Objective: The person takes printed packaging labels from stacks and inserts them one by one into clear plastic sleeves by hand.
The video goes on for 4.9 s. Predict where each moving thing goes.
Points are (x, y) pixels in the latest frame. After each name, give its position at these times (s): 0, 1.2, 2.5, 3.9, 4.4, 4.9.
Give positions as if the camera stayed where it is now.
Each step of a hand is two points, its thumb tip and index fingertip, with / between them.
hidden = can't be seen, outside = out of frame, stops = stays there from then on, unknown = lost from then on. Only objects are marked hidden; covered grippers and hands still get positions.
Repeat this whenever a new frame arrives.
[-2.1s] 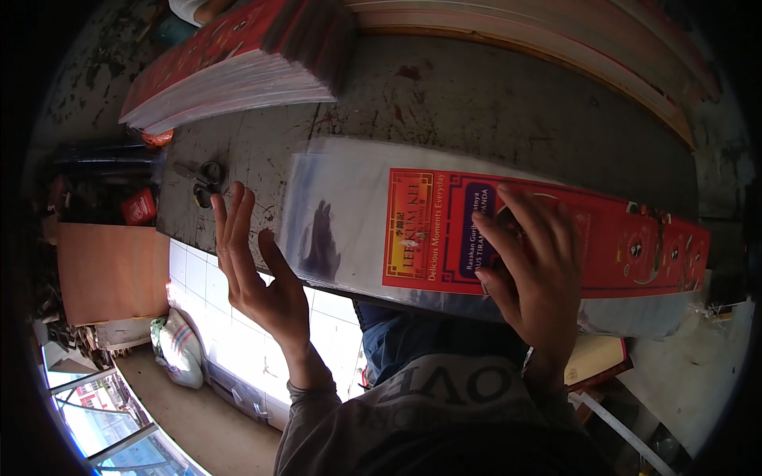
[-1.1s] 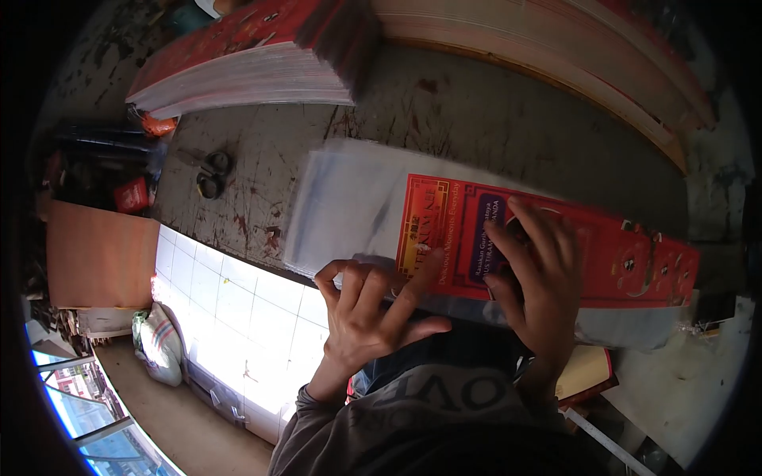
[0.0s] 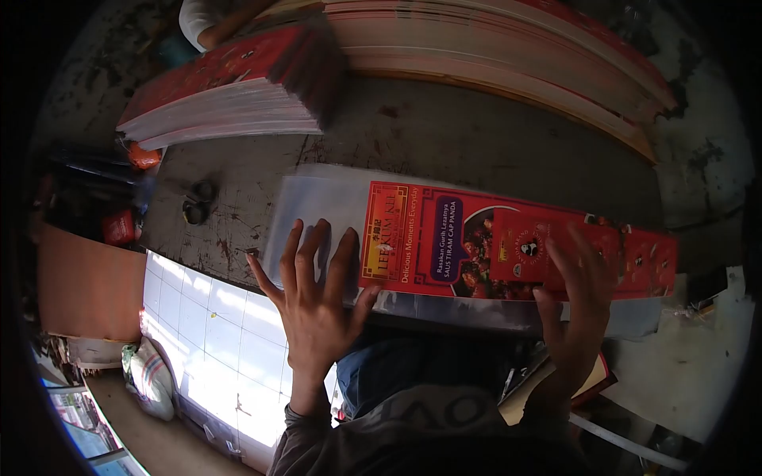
red printed packaging label: (536, 248) (542, 178) (311, 107) (494, 176) (507, 192) (492, 182)
clear plastic sleeve: (482, 259) (482, 259) (490, 249) (480, 261) (466, 262) (441, 264)
left hand: (380, 281)/(346, 237) (339, 223)/(342, 199) (335, 224)/(333, 212) (317, 192)/(280, 178) (300, 199)/(299, 140) (291, 190)/(294, 148)
right hand: (530, 296)/(554, 241) (572, 191)/(602, 161) (234, 96)/(285, 45) (501, 176)/(526, 153) (520, 189)/(541, 165) (523, 188)/(537, 163)

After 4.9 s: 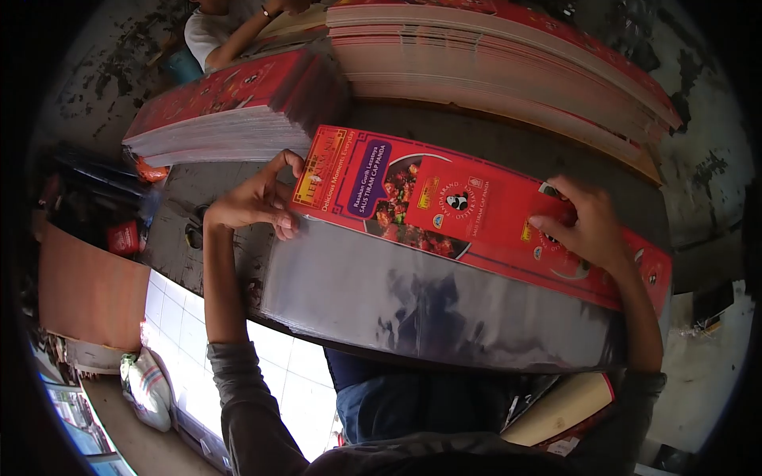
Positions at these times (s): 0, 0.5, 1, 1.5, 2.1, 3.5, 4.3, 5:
red printed packaging label: (500, 217) (495, 212) (500, 213) (498, 230) (499, 241) (492, 258) stops
clear plastic sleeve: (446, 297) (448, 299) (450, 300) (451, 301) (479, 302) (490, 314) (482, 307) (479, 305)
left hand: (294, 221)/(298, 177) (291, 221)/(307, 179) (291, 220)/(309, 170) (287, 219)/(300, 172) (286, 219)/(301, 159) (290, 212)/(301, 172) (333, 217)/(333, 177) (331, 210)/(333, 177)
right hand: (531, 222)/(546, 195) (538, 222)/(558, 196) (541, 224)/(563, 196) (535, 239)/(553, 204) (529, 238)/(541, 199) (636, 263)/(643, 208) (653, 279)/(662, 256) (653, 276)/(661, 257)

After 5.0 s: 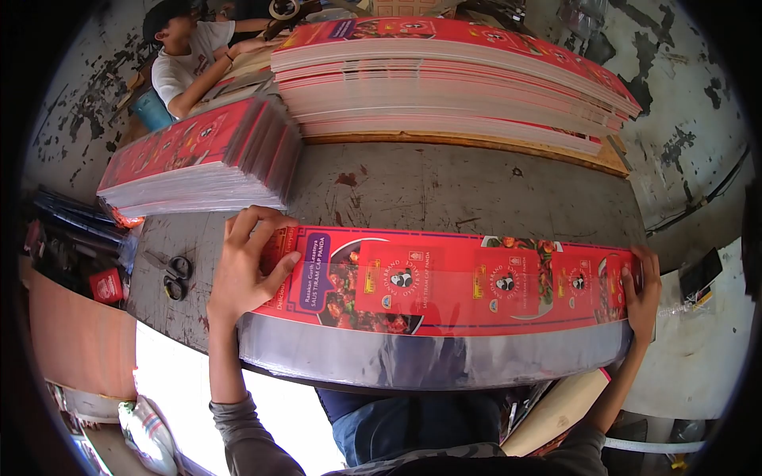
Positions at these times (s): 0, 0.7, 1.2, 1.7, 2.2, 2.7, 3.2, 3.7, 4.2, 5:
left hand: (293, 257)/(290, 226) (289, 252)/(289, 228) (289, 251)/(289, 227) (288, 250)/(289, 227) (287, 249)/(287, 229) (287, 248)/(287, 229) (286, 247)/(287, 230) stops

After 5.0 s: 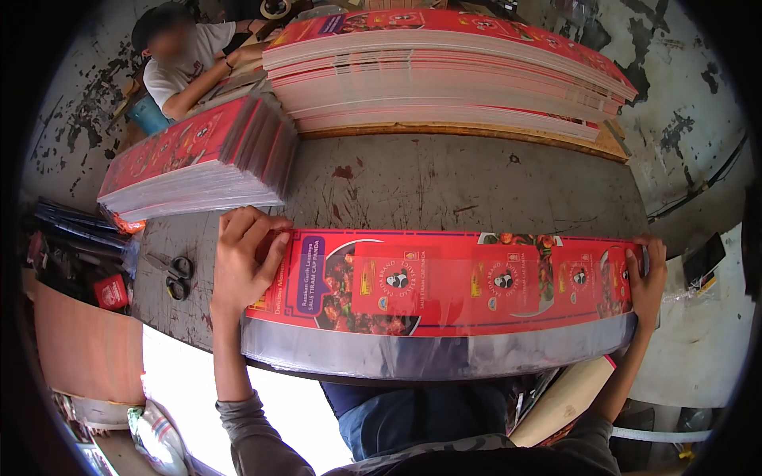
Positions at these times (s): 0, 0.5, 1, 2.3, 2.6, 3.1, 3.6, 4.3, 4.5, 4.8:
red printed packaging label: (452, 283) (451, 294) (449, 299) (451, 312) (452, 312) (453, 313) (453, 313) (451, 321) stops
left hand: (282, 236)/(283, 228) (280, 235)/(282, 230) (280, 234)/(282, 231) (287, 245)/(281, 239) (287, 262)/(275, 249) (293, 270)/(275, 254) (300, 266)/(275, 255) (298, 262)/(278, 254) stops
right hand: (634, 250)/(638, 240) (633, 250)/(639, 246) (633, 251)/(639, 246) (630, 250)/(639, 255) (633, 255)/(642, 257) (624, 268)/(643, 264) (623, 268)/(643, 266) (623, 262)/(641, 266) stops

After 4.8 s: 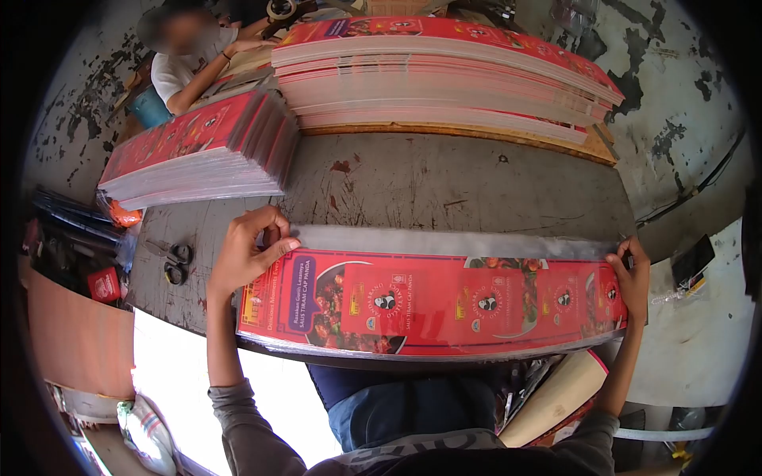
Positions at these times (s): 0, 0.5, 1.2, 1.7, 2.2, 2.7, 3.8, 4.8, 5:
red printed packaging label: (441, 305) (439, 303) (438, 298) (439, 293) (450, 283) (477, 165) (450, 162) (442, 161) (442, 161)
clear plastic sleeve: (441, 296) (439, 295) (439, 291) (439, 286) (450, 275) (478, 160) (450, 160) (442, 159) (442, 159)
left hand: (295, 244)/(277, 237) (280, 244)/(266, 241) (277, 237)/(266, 235) (261, 227)/(251, 228) (221, 207)/(218, 215) (288, 105)/(275, 112) (378, 200)/(382, 159) (378, 201)/(368, 153) unknown
right hand: (609, 256)/(624, 259) (614, 259)/(622, 260) (615, 254)/(621, 254) (626, 247)/(631, 249) (649, 232)/(652, 239) (644, 156)/(648, 168) (594, 143)/(600, 149) (587, 156)/(586, 164) (592, 152)/(590, 160)

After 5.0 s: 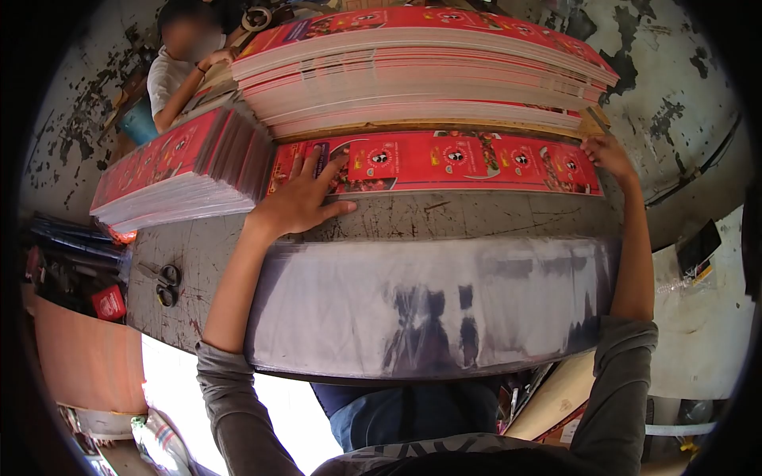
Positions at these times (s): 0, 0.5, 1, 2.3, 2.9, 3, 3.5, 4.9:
red printed packaging label: (417, 17) (417, 17) (424, 19) (455, 260) (438, 250) (436, 251) (424, 252) (441, 293)
right hand: (588, 137)/(586, 146) (575, 57)/(581, 36) (559, 63)/(543, 37) (576, 327)/(583, 257) (438, 388)/(483, 281) (410, 405)/(441, 305) (408, 386)/(423, 316) (422, 374)/(427, 346)

